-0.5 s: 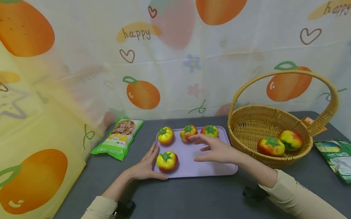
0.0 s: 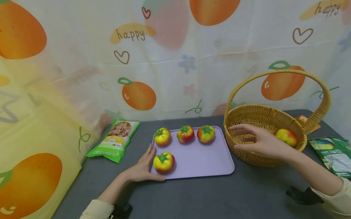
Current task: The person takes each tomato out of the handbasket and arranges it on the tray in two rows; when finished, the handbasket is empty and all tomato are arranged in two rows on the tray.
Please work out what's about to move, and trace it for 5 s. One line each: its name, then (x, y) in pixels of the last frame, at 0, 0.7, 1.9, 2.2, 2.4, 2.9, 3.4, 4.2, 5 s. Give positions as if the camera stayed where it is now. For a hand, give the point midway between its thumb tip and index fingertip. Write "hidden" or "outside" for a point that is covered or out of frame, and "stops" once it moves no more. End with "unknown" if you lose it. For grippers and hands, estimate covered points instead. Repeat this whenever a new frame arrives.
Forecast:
red and yellow tomato: (266, 146) (266, 146) (265, 144) (263, 144) (261, 142) (255, 137) (242, 134) (217, 146) (196, 158)
right hand: (227, 137) (253, 137) (255, 144) (254, 143) (252, 142) (247, 136) (236, 134) (210, 146) (189, 158)

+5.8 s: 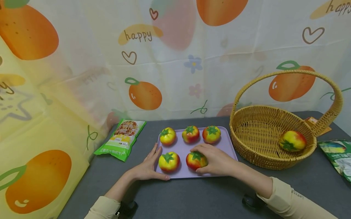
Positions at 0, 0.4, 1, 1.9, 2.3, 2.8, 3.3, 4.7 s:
red and yellow tomato: (292, 142) (292, 142) (292, 142) (292, 142) (292, 142) (292, 142) (292, 141) (277, 141)
right hand: (190, 161) (191, 160) (197, 157) (226, 142) (242, 137) (263, 138) (276, 140) (265, 139)

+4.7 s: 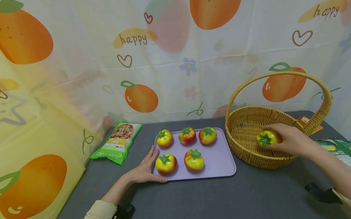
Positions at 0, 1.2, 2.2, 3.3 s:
red and yellow tomato: (269, 139) (236, 142) (219, 158) (218, 161)
right hand: (260, 138) (229, 140) (213, 156) (213, 156)

